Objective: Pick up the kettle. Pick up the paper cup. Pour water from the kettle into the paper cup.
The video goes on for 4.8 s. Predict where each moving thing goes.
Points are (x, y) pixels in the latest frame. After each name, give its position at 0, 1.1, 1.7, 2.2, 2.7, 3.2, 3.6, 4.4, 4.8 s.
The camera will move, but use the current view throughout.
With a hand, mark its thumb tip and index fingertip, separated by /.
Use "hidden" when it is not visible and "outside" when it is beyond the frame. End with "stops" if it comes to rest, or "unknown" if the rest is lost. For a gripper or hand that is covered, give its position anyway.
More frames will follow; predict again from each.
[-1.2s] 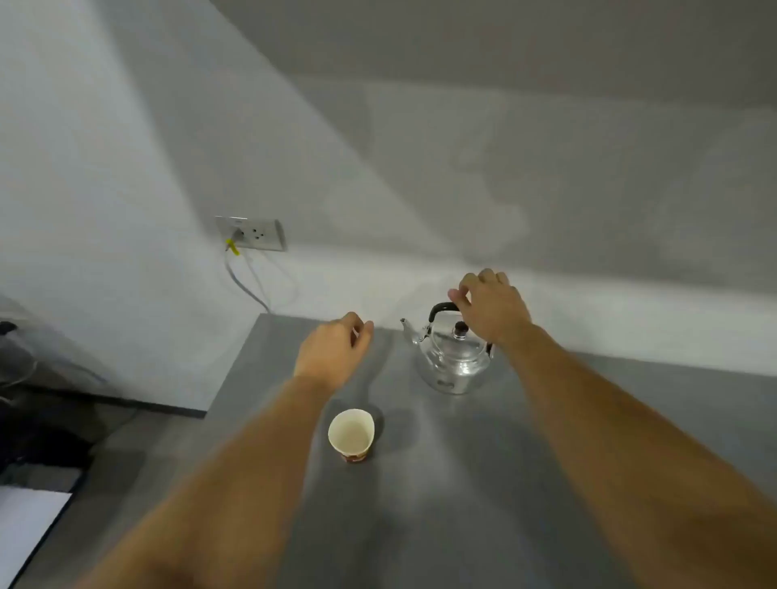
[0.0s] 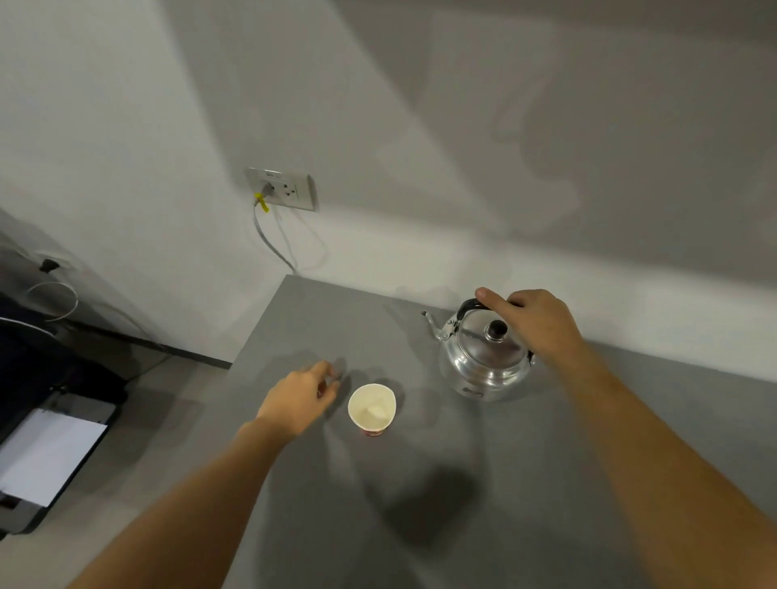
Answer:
silver metal kettle with black handle: (486, 351) (460, 440) (460, 440) (461, 438) (460, 433) (462, 427) (463, 426) stops
left hand: (334, 382)/(331, 377) (389, 438)/(372, 394) stops
right hand: (479, 286)/(516, 328) (405, 377)/(462, 403) (394, 372)/(443, 390) (388, 371)/(434, 385) (384, 369)/(427, 383) (380, 367)/(424, 379) (381, 367)/(422, 375) stops

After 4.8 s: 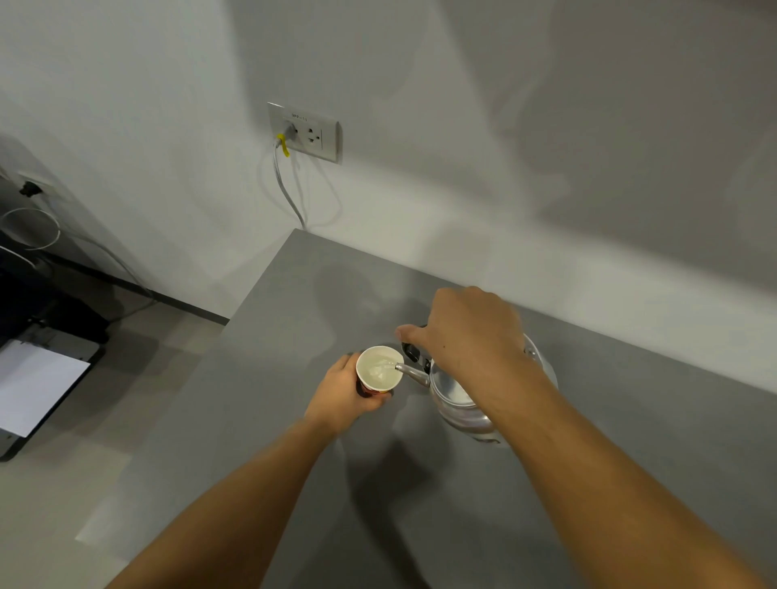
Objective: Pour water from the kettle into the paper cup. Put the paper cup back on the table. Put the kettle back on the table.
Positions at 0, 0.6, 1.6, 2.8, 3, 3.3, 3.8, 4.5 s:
silver metal kettle with black handle: (481, 390) (483, 387) (478, 404) (543, 423) (551, 375) (542, 325) (530, 307) (523, 315)
left hand: (391, 397)/(375, 355) (390, 395)/(374, 354) (389, 398)/(373, 359) (384, 326)/(378, 332) (402, 303)/(395, 315) (424, 285)/(414, 295) (433, 280)/(422, 287) (443, 271)/(433, 276)
right hand: (408, 327)/(444, 338) (413, 328)/(445, 335) (458, 346)/(500, 383) (566, 343)/(603, 401) (589, 294)/(606, 356) (572, 274)/(580, 301) (549, 260)/(563, 284) (552, 248)/(554, 264)

